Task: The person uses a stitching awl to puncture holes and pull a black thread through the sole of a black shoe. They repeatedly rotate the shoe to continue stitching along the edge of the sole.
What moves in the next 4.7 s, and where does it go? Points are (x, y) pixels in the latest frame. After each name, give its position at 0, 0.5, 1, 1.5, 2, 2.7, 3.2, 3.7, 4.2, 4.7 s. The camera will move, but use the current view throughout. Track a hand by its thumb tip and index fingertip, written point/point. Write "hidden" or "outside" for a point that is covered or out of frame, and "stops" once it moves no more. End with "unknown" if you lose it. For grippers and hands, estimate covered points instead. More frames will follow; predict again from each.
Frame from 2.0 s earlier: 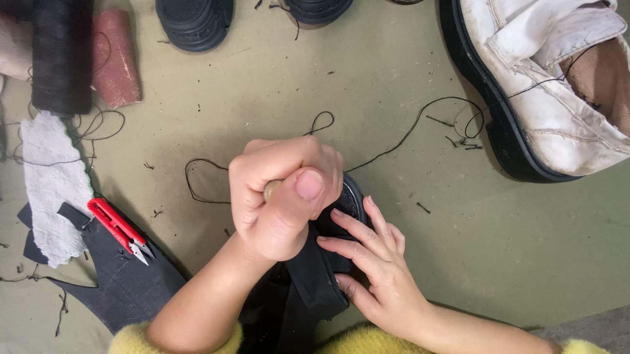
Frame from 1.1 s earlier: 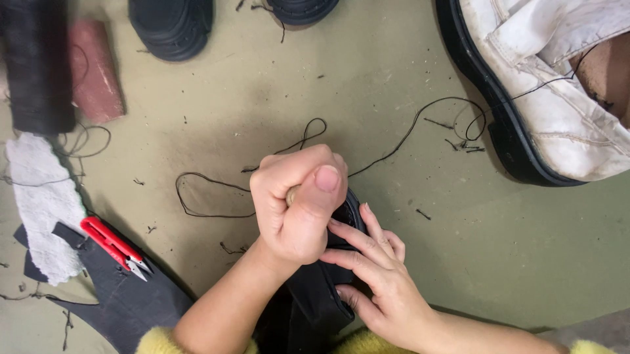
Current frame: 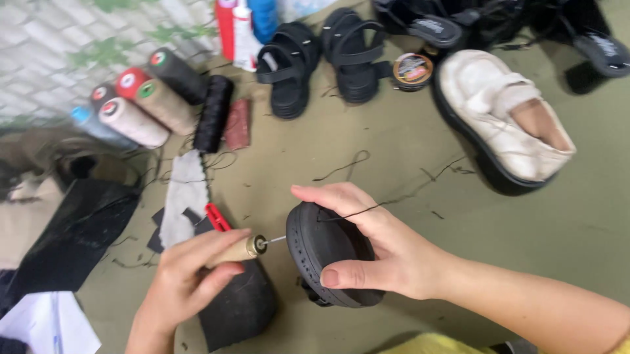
black thick-soled sandal: (333, 256) (281, 281) (282, 276) (291, 269) (305, 266) (388, 205) (391, 203) (384, 210) (329, 249) (323, 250)
wooden-handled stitching awl: (250, 247) (222, 272) (223, 266) (228, 268) (233, 276) (277, 240) (309, 226) (299, 223) (248, 243) (247, 236)
left hand: (237, 270)/(243, 235) (208, 286)/(235, 257) (211, 276)/(237, 249) (208, 267)/(227, 285) (214, 279)/(246, 286) (276, 262)/(272, 217) (302, 242)/(302, 204) (296, 239)/(294, 200) (252, 256)/(262, 223) (249, 251)/(263, 218)
right hand: (324, 277)/(295, 195) (258, 314)/(247, 229) (264, 311)/(250, 227) (285, 319)/(260, 234) (293, 313)/(275, 232) (424, 176)/(337, 143) (433, 168)/(341, 147) (418, 180)/(336, 147) (326, 298)/(301, 192) (308, 298)/(292, 193)

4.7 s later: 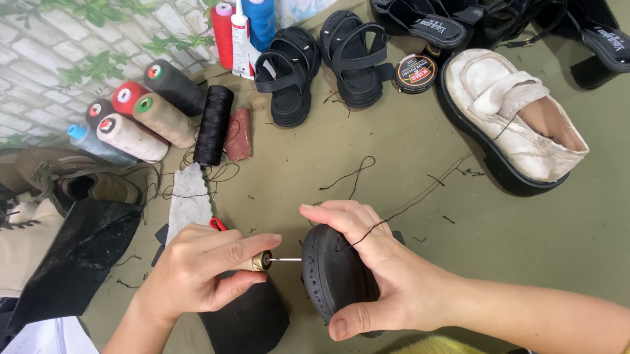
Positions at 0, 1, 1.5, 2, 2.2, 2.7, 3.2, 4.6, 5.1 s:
wooden-handled stitching awl: (259, 261) (261, 264) (262, 265) (269, 266) (273, 260) (268, 265) (277, 260) (270, 267) (272, 259)
left hand: (262, 276)/(275, 241) (263, 279)/(278, 241) (264, 280)/(279, 242) (271, 284)/(286, 244) (272, 279)/(290, 241) (257, 266)/(294, 269) (274, 279)/(300, 247) (260, 277)/(297, 256) (271, 277)/(287, 236)
right hand: (332, 331)/(304, 214) (324, 338)/(301, 221) (324, 340)/(301, 223) (330, 343)/(305, 227) (340, 324)/(319, 228) (336, 329)/(315, 236) (351, 325)/(324, 233) (341, 329)/(315, 236) (346, 318)/(322, 228)

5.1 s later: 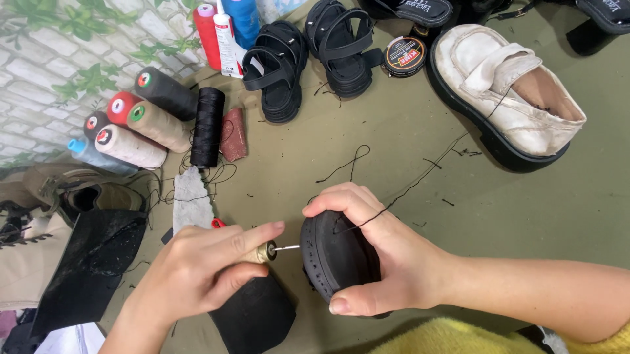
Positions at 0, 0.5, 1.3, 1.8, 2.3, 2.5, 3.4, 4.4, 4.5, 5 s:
black thick-soled sandal: (341, 258) (341, 266) (339, 268) (327, 263) (318, 253) (326, 229) (333, 216) stops
wooden-handled stitching awl: (264, 252) (265, 261) (269, 257) (268, 257) (269, 244) (259, 202) (263, 176) (272, 179) stops
length of black thread: (399, 197) (399, 197) (399, 197) (399, 197) (399, 197) (399, 197) (381, 132) (321, 152) (326, 147) (321, 153)
left hand: (264, 269)/(277, 228) (268, 279)/(280, 233) (271, 276)/(286, 236) (271, 276)/(286, 236) (270, 263)/(287, 226) (260, 213)/(270, 188) (269, 184)/(278, 164) (279, 185)/(285, 169) (284, 188)/(284, 169) (285, 184)/(286, 175)
right hand: (336, 304)/(309, 218) (330, 320)/(306, 230) (333, 329)/(301, 217) (317, 328)/(292, 207) (302, 316)/(289, 193) (327, 221)/(320, 152) (430, 110)/(421, 118) (332, 143)/(326, 138) (336, 145)/(336, 138) (332, 158)/(338, 146)

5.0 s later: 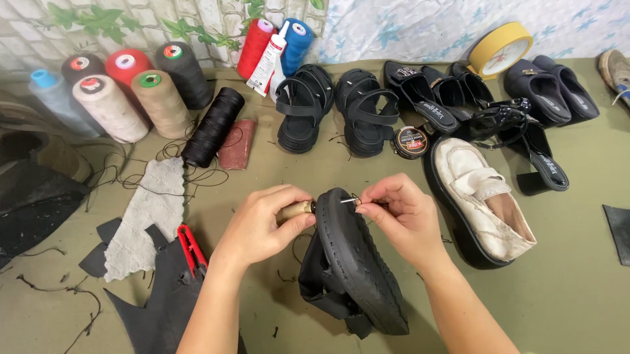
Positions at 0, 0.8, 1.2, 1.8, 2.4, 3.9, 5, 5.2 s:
black thick-soled sandal: (350, 265) (381, 241) (418, 218) (422, 209) (412, 215) (394, 212) (408, 209) (417, 203)
wooden-handled stitching awl: (301, 208) (328, 195) (364, 185) (378, 180) (362, 209) (350, 226) (355, 230) (366, 240)
length of black thread: (359, 200) (375, 176) (419, 160) (423, 151) (400, 169) (329, 217) (346, 213) (365, 208)
left hand: (310, 216)/(314, 208) (332, 201)/(332, 205) (364, 190)/(364, 199) (379, 187)/(377, 193) (364, 218)/(359, 233) (346, 227)/(367, 230) (360, 246)/(355, 226) (357, 245)/(384, 239)
right hand: (361, 207)/(371, 198) (385, 178)/(374, 180) (439, 175)/(418, 166) (400, 194)/(422, 155) (394, 204)/(402, 170) (374, 197)/(374, 174) (394, 195)/(394, 164) (406, 184)/(407, 154)

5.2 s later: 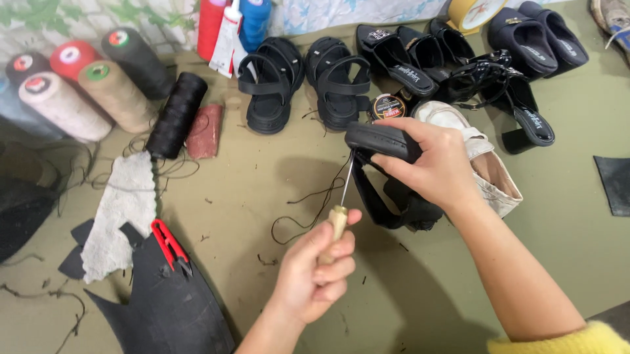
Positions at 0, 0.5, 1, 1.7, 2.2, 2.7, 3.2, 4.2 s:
black thick-soled sandal: (390, 175) (402, 173) (425, 172) (430, 164) (435, 172) (437, 171) (448, 180) (453, 179)
wooden-handled stitching awl: (338, 218) (335, 228) (345, 211) (338, 233) (349, 212) (349, 212) (360, 210) (355, 199)
length of black thread: (330, 187) (344, 173) (371, 168) (374, 172) (383, 172) (383, 171) (402, 186) (397, 198)
left hand: (328, 225)/(358, 215) (335, 234)/(354, 228) (346, 216)/(362, 216) (340, 243)/(352, 240) (352, 221)/(362, 220) (353, 221)/(361, 221) (356, 222)/(373, 213) (358, 216)/(371, 194)
right hand: (377, 157)/(376, 124) (392, 157)/(392, 121) (415, 163)/(417, 124) (421, 153)/(427, 117) (425, 165)/(430, 127) (429, 164)/(434, 126) (444, 179)/(449, 140) (449, 178)/(454, 139)

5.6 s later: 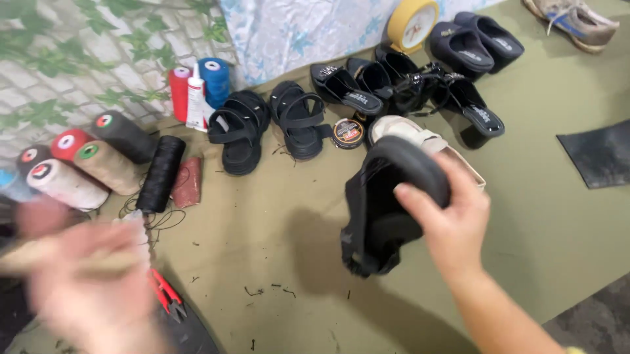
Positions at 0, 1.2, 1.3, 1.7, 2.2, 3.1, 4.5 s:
black thick-soled sandal: (389, 202) (339, 237) (341, 236) (355, 232) (344, 234) (362, 235) (371, 251)
wooden-handled stitching awl: (93, 262) (295, 172) (294, 173) (310, 183) (300, 188) (311, 193) (315, 215)
length of black thread: hidden (273, 259) (270, 262) (372, 178) (351, 182) (246, 265) (250, 263)
left hand: (149, 235)/(108, 206) (317, 181)/(327, 163) (317, 181)/(327, 163) (326, 187)/(347, 158) (315, 193)/(337, 163) (325, 193)/(346, 163) (345, 226)/(362, 197)
right hand: (400, 187)/(422, 156) (363, 200)/(356, 197) (362, 196)/(356, 194) (388, 176)/(381, 174) (363, 196)/(355, 162) (373, 185)/(365, 191) (400, 173)/(398, 187)

